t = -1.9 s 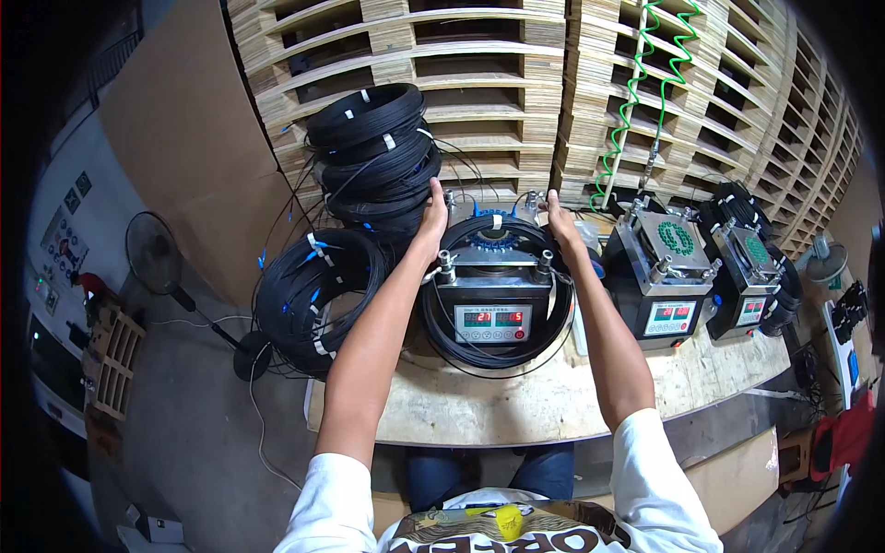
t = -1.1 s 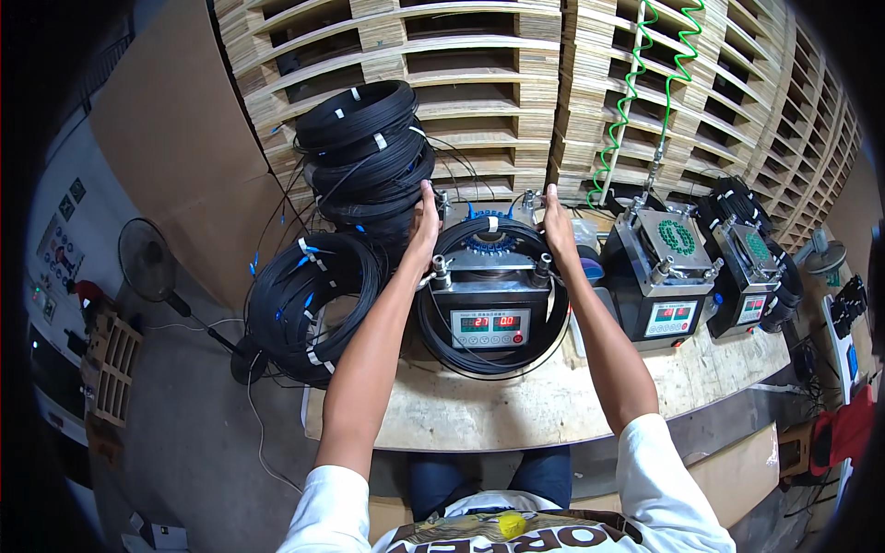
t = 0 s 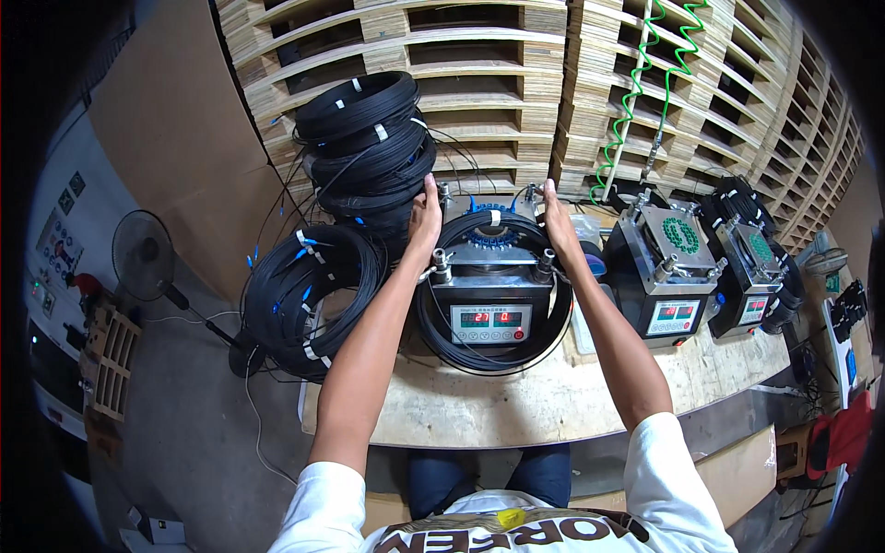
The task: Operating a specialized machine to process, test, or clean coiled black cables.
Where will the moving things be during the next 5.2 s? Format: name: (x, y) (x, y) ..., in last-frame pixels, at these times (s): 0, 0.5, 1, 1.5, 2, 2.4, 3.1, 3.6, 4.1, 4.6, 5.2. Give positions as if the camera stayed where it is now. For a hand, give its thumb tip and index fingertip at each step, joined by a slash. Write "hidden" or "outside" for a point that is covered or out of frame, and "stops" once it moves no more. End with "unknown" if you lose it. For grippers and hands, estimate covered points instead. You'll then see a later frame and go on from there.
right hand: (553, 182)/(545, 190) (557, 181)/(545, 201) (559, 184)/(544, 191) (559, 185)/(543, 188) (543, 187)/(539, 193) (536, 191)/(541, 193) (534, 193)/(538, 194) (538, 192)/(545, 186) (541, 190)/(542, 191) (555, 191)/(547, 190) (553, 191)/(545, 194)

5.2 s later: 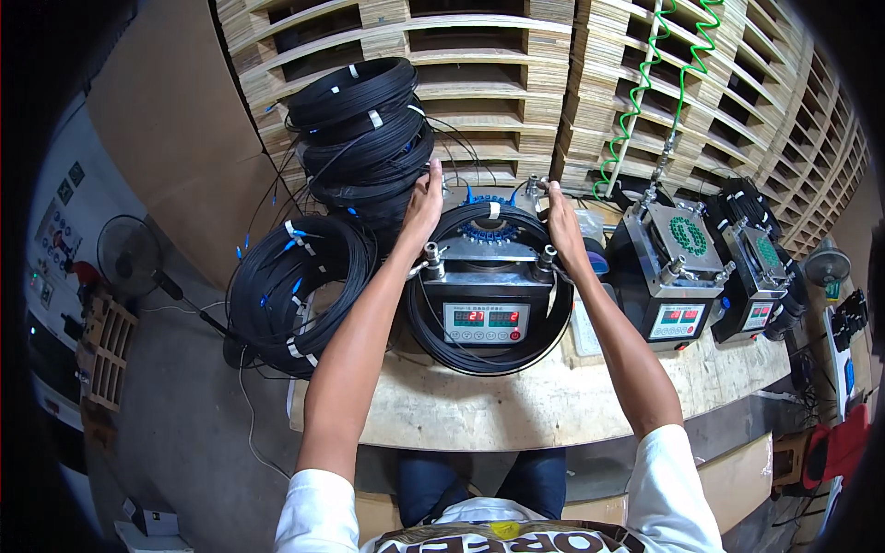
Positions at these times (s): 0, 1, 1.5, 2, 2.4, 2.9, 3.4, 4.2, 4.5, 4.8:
left hand: (438, 160)/(431, 177) (433, 162)/(431, 184) (430, 164)/(431, 186) (433, 165)/(436, 189) (431, 166)/(426, 187) (429, 163)/(430, 187) (435, 165)/(436, 192) (434, 164)/(440, 192) (435, 165)/(442, 192) (435, 166)/(434, 188)

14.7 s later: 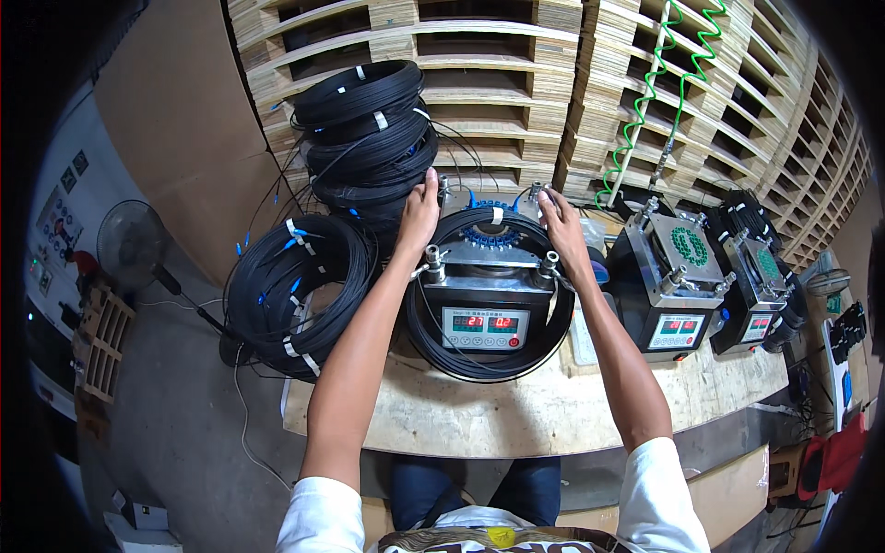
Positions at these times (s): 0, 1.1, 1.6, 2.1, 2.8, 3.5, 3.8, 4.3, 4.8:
right hand: (544, 194)/(546, 194) (555, 190)/(550, 191) (567, 188)/(549, 196) stops

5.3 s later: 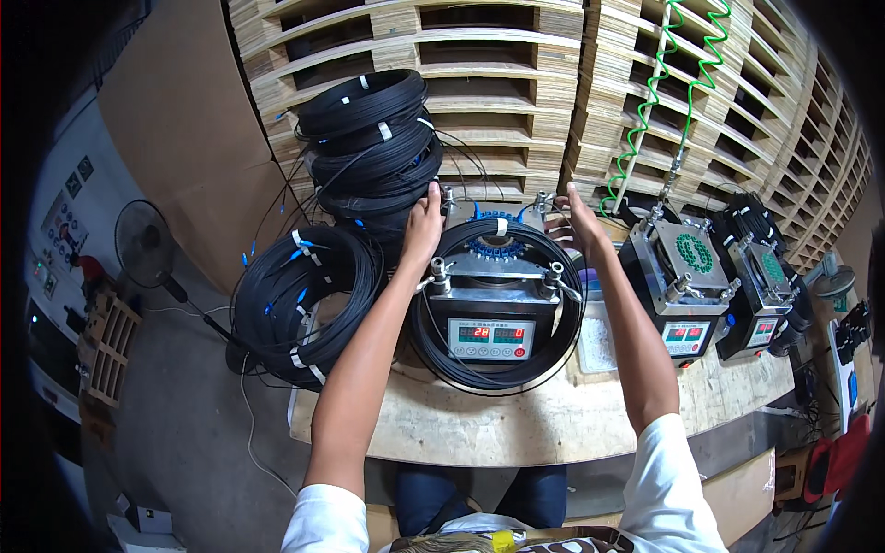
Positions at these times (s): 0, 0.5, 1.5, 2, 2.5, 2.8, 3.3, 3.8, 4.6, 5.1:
left hand: (433, 182)/(442, 212) (435, 183)/(443, 209) (439, 185)/(439, 200) (438, 184)/(442, 199) (449, 178)/(445, 185) (439, 175)/(447, 184) (447, 166)/(439, 189) (468, 189)/(474, 192) (430, 278)/(420, 275) (453, 266)/(423, 251)
right hand: (570, 180)/(556, 201) (557, 183)/(548, 190) (533, 187)/(527, 170) (541, 165)/(533, 166) (573, 216)/(570, 203) (572, 216)/(568, 201) (567, 217)/(562, 202) (569, 220)/(563, 205) (593, 259)/(591, 240) (595, 284)/(590, 269)

